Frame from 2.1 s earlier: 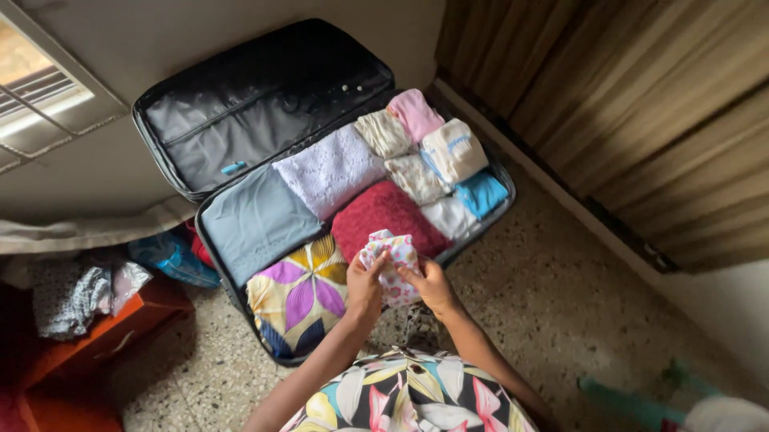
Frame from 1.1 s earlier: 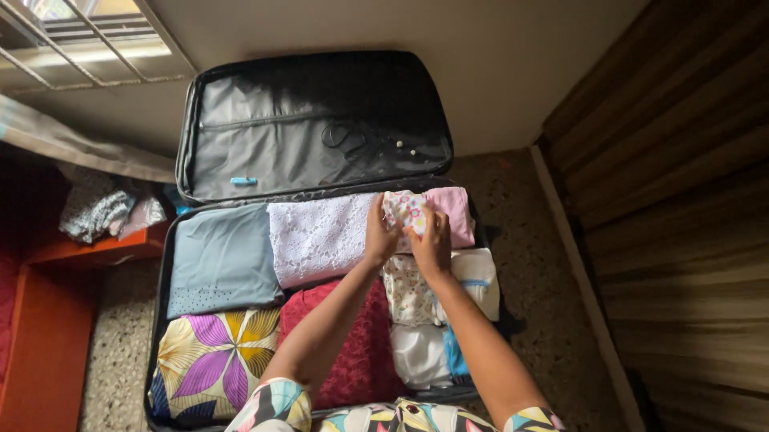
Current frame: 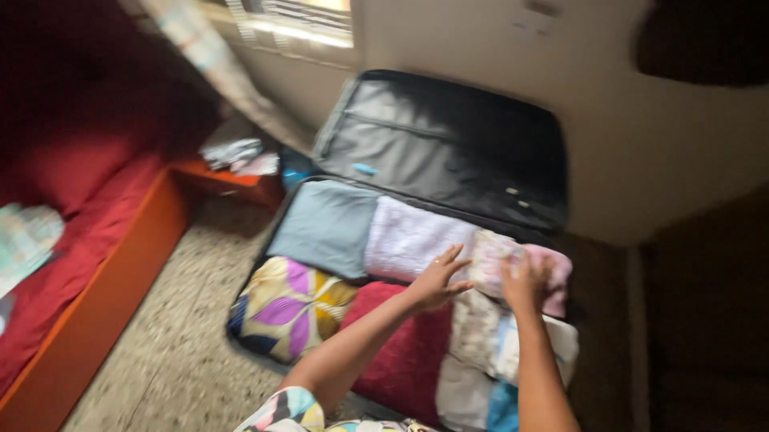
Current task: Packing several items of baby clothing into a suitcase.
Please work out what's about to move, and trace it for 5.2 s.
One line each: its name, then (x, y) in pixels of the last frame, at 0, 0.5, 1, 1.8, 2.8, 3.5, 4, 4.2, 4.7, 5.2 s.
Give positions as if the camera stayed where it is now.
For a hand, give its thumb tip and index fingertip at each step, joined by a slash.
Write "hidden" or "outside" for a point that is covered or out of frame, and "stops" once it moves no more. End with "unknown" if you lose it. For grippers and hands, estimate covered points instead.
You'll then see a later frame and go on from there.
left hand: (471, 287)/(470, 260) (200, 344)/(209, 327) outside outside outside outside outside outside outside outside
right hand: (501, 263)/(525, 249) (310, 287)/(320, 269) outside outside outside outside outside outside outside outside

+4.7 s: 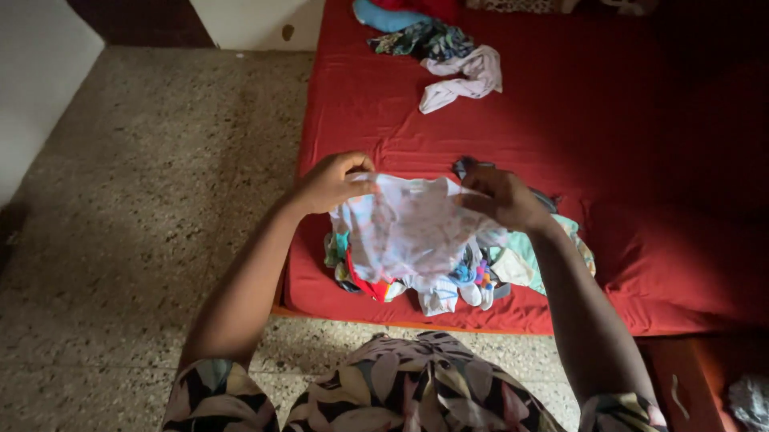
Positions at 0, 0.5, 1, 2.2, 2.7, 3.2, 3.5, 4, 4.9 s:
pale baby onesie with orange and blue print: (411, 226) (459, 256) (526, 319) (560, 341) (509, 312) (516, 312) (498, 314) (601, 370) outside
left hand: (377, 193)/(373, 182) (489, 221)/(481, 195) (503, 272)/(500, 249) (537, 362)/(554, 335) (509, 292)/(519, 284) (504, 268)/(517, 280) (504, 271)/(512, 279) (536, 346)/(550, 352) outside
right hand: (460, 202)/(469, 196) (505, 193)/(486, 197) (534, 265)/(540, 238) (562, 238)/(570, 239) (556, 273)/(543, 263) (586, 300)/(528, 270) (517, 302)/(515, 290) (625, 384)/(621, 361) outside

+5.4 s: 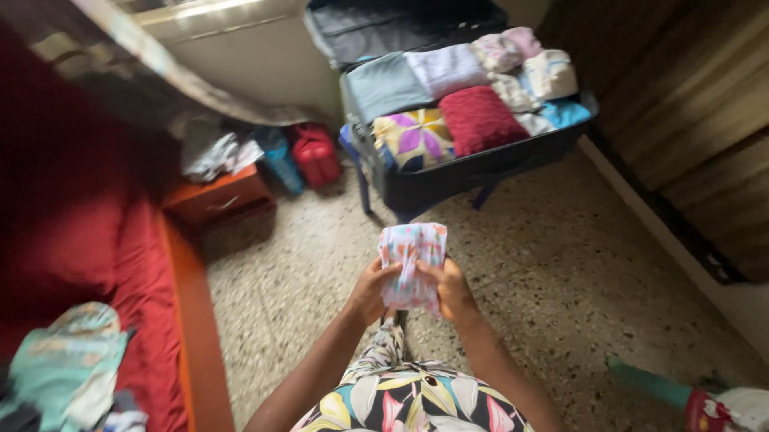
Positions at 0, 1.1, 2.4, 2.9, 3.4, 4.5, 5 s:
pale baby onesie with orange and blue print: (412, 264) (558, 114) (515, 66) (517, 72) (542, 59) hidden hidden
left hand: (397, 263)/(408, 251) (518, 116)/(510, 115) (515, 91)/(502, 87) (526, 98)/(503, 85) (503, 80)/(476, 77) outside outside
right hand: (421, 263)/(414, 251) (560, 115)/(558, 116) (505, 89)/(507, 62) (503, 101)/(503, 76) (491, 86)/(490, 63) (285, 325)/(266, 317) outside/(84, 429)

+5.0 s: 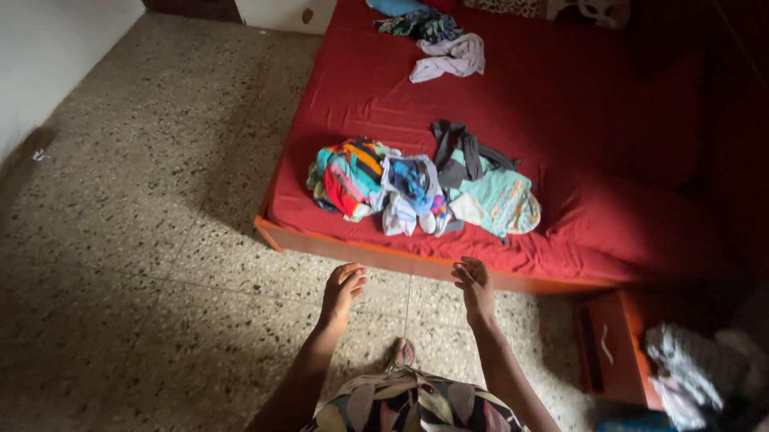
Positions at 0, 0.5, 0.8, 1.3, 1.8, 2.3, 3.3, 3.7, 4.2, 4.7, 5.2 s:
navy baby garment with bright blue trim: (408, 181) (408, 181) (408, 181) (412, 177) (413, 161) (438, 137) (438, 125) (459, 144) (466, 176) (511, 202) (551, 291)
left hand: (356, 273)/(357, 268) (363, 222)/(365, 221) (386, 196)/(385, 196) (401, 179)/(400, 182) (406, 146)/(408, 158) (427, 130)/(432, 123) (421, 107)/(408, 91) (439, 140)/(451, 140) (460, 151)/(474, 153) (471, 176)/(472, 183) (545, 266)/(554, 276)
right hand: (458, 264)/(462, 257) (433, 204)/(433, 201) (416, 187)/(421, 185) (404, 191)/(411, 175) (416, 157)/(417, 153) (459, 137)/(452, 139) (448, 116)/(454, 109) (484, 107)/(482, 103) (505, 153)/(477, 150) (513, 195)/(512, 195) (569, 309)/(561, 299)

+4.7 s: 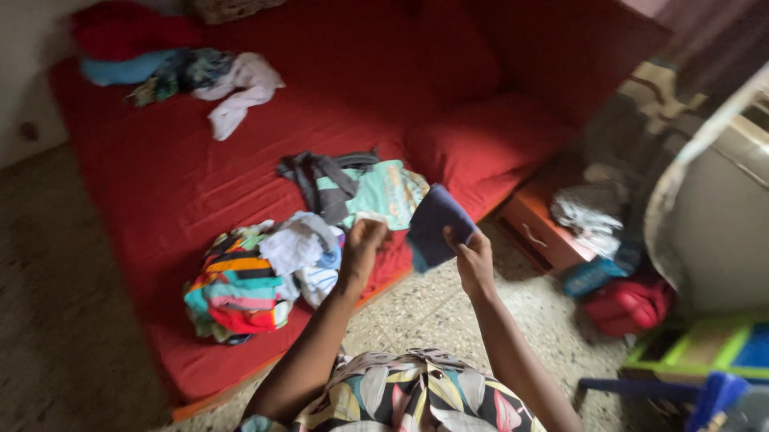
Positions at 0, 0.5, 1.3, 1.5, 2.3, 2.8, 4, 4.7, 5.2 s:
navy baby garment with bright blue trim: (437, 227) (550, 277) outside outside outside outside outside outside outside
left hand: (384, 229)/(387, 230) (520, 278)/(526, 271) outside/(768, 400) outside outside outside outside outside outside
right hand: (443, 231)/(439, 227) (561, 295)/(546, 287) outside outside outside outside outside outside outside

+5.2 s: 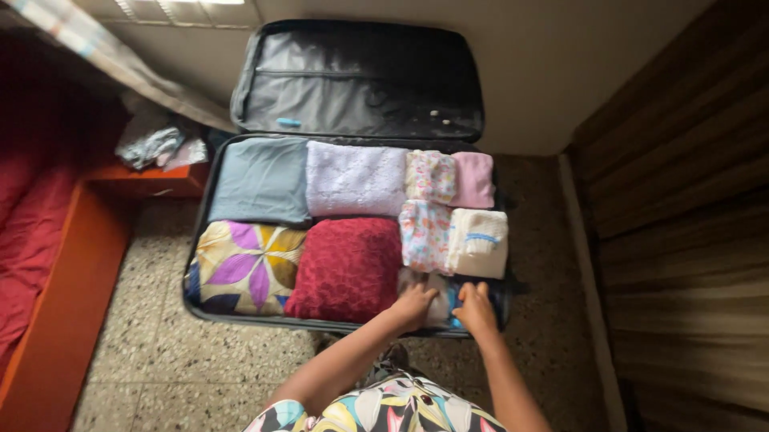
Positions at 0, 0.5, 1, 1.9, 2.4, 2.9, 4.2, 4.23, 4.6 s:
left hand: (421, 317)/(437, 292) (247, 326)/(246, 314) outside outside outside outside outside outside outside
right hand: (454, 314)/(462, 299) (281, 318)/(287, 308) outside/(9, 426) outside outside outside outside outside outside

